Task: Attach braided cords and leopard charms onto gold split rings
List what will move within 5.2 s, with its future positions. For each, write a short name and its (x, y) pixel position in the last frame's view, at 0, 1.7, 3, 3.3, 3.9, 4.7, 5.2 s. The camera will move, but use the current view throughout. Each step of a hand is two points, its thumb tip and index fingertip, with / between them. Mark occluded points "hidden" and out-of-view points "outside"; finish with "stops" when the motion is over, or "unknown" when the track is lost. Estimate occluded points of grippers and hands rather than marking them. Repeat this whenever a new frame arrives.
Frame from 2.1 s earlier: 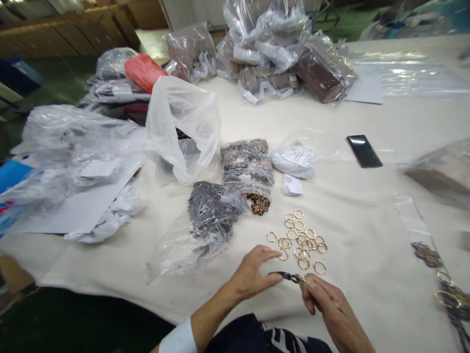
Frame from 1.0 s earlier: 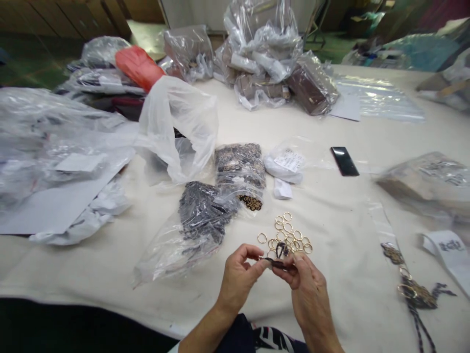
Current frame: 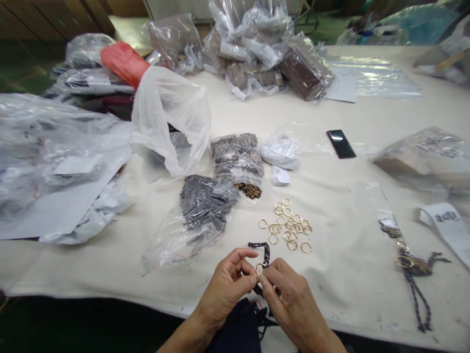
dark braided cord: (264, 250) (422, 241) hidden hidden hidden hidden hidden
leopard print charm: (257, 288) (402, 236) hidden hidden hidden hidden hidden
gold split ring: (263, 224) (265, 224) (267, 244) (271, 245) (251, 251) (253, 252) (254, 255)
dark braided cord: hidden hidden hidden hidden (194, 249) (250, 261) (251, 261)
left hand: (259, 279)/(257, 257) (265, 221)/(267, 223) (244, 203)/(247, 200) (252, 197)/(255, 193) (188, 241)/(193, 236) (246, 264)/(254, 255) (256, 267)/(265, 265)
right hand: (264, 278)/(263, 292) (370, 242)/(367, 237) (270, 242)/(274, 258) (275, 248)/(278, 263) (252, 257)/(260, 269) (254, 264)/(251, 272) (266, 269)/(271, 291)

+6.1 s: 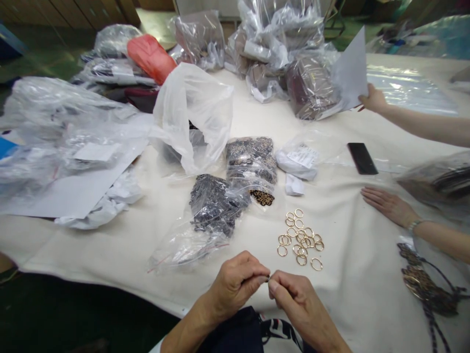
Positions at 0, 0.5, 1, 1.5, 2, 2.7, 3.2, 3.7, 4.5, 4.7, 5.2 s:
gold split ring: (275, 274) (283, 276) (277, 280) (281, 275) (282, 275) (279, 271) (268, 285) (266, 290) (268, 294) (267, 294) (269, 297)
dark braided cord: (267, 279) (272, 273) (268, 261) (281, 262) (281, 265) (285, 263) (277, 263) stops
leopard print charm: hidden hidden hidden (265, 200) (265, 208) (266, 287) (260, 307) (255, 309) (255, 309) (256, 312) (260, 314)
left hand: (263, 280)/(272, 276) (265, 261)/(268, 255) (270, 201)/(272, 195) (260, 205)/(261, 201) (266, 216)/(264, 210) (275, 278)/(271, 279) (273, 296)/(266, 290) (272, 300)/(267, 281) (271, 296)/(267, 279) (269, 301)/(268, 280) (272, 302)/(274, 284)
right hand: (271, 280)/(280, 302) (284, 272)/(295, 297) (279, 279)/(293, 300) (285, 275)/(294, 298) (286, 277)/(293, 300) (283, 276)/(295, 299) (271, 287)/(279, 309) (269, 293)/(271, 311) (273, 301)/(272, 316) (271, 301)/(272, 315) (273, 306)/(275, 319)

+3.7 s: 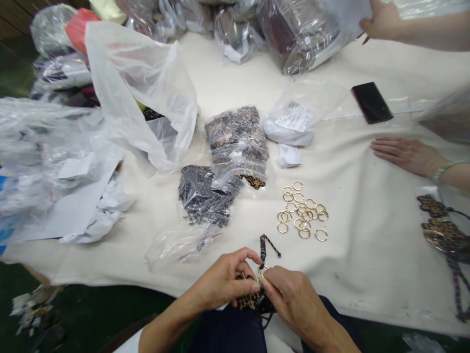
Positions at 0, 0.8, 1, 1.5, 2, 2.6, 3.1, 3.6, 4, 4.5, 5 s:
gold split ring: (262, 275) (263, 279) (263, 279) (265, 281) (267, 287) (264, 288) (358, 261) (436, 239) (422, 250) stops
dark braided cord: (264, 247) (263, 251) (263, 251) (264, 250) (265, 250) (263, 256) (365, 241) (454, 228) (441, 231) stops
leopard print charm: (249, 297) (248, 298) (249, 301) (254, 301) (257, 301) hidden hidden (445, 241) (449, 262) stops
gold split ring: hidden hidden hidden (281, 217) (281, 217) (281, 217) (281, 217) (281, 217) (286, 218) (279, 237) (267, 253)
left hand: (263, 289)/(260, 267) (262, 285)/(261, 265) (260, 290)/(262, 265) (264, 290)/(268, 268) (262, 293)/(269, 286) (265, 290)/(264, 274) (279, 262)/(280, 253) (273, 222)/(277, 216) (282, 221)/(284, 221) (276, 235)/(276, 234) (265, 252)/(272, 254)
right hand: (264, 278)/(269, 294) (266, 288)/(268, 301) (264, 287)/(267, 299) (267, 291)/(272, 302) (271, 294)/(278, 306) (268, 294)/(276, 312) unknown

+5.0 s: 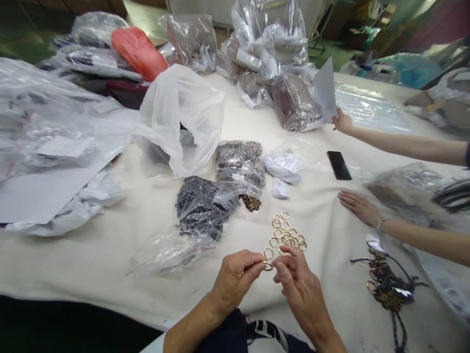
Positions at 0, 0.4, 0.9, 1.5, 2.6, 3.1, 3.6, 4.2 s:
gold split ring: (267, 266) (266, 271) (270, 268) (268, 300) (261, 271) (246, 276) (248, 284) (249, 288)
left hand: (266, 264)/(270, 268) (265, 275)/(265, 269) (267, 267)/(265, 273) (266, 299)/(274, 300) (204, 277)/(210, 273) (177, 268)/(184, 256) unknown
right hand: (276, 265)/(274, 257) (271, 267)/(269, 287) (266, 261)/(263, 265) (255, 301)/(259, 306) (262, 268)/(255, 274) (248, 272)/(242, 280) (251, 279)/(243, 287) (252, 283)/(243, 291)

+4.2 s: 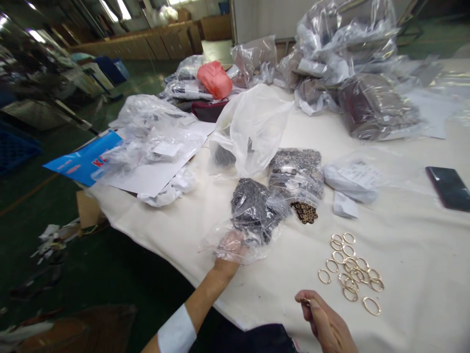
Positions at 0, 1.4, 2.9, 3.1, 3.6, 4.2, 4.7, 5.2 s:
gold split ring: (305, 301) (331, 298) (350, 304) (355, 305) (362, 285) (320, 292) (321, 305) hidden
dark braided cord: hidden (321, 291) (365, 294) (374, 297) (376, 278) (335, 282) (339, 284) hidden
leopard print charm: hidden hidden hidden hidden (331, 275) (313, 313) hidden hidden
left hand: (244, 246)/(247, 241) (320, 297)/(329, 294) (309, 221)/(314, 225) (312, 217)/(316, 219) (316, 253)/(312, 257) (311, 295)/(310, 292) (312, 305)/(325, 301) (338, 291)/(338, 272)
right hand: (310, 297)/(296, 302) (342, 298)/(317, 293) (365, 307)/(336, 301) (374, 309)/(342, 303) (375, 287)/(351, 281) (330, 299)/(313, 287) (330, 311)/(311, 303) unknown

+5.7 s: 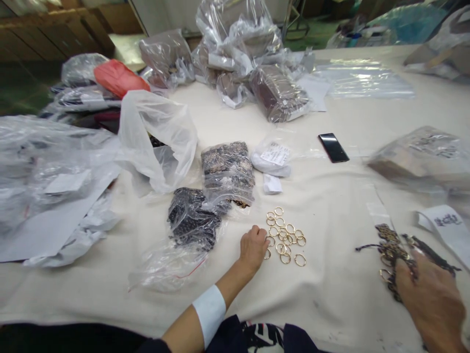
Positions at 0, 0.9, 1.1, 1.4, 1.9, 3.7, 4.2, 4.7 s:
gold split ring: (269, 241) (259, 260) (252, 255) (246, 261) (247, 277) hidden (221, 291) hidden
clear bag of dark cords: (186, 232) (186, 232) (186, 232) (186, 232) (186, 232) (171, 238) (179, 242) (184, 228)
left hand: (266, 241)/(267, 239) (254, 261)/(258, 262) (250, 263)/(252, 255) (238, 265)/(244, 258) (244, 281)/(251, 276) (149, 276)/(158, 267) (207, 286)/(214, 280) (174, 263)/(183, 234)

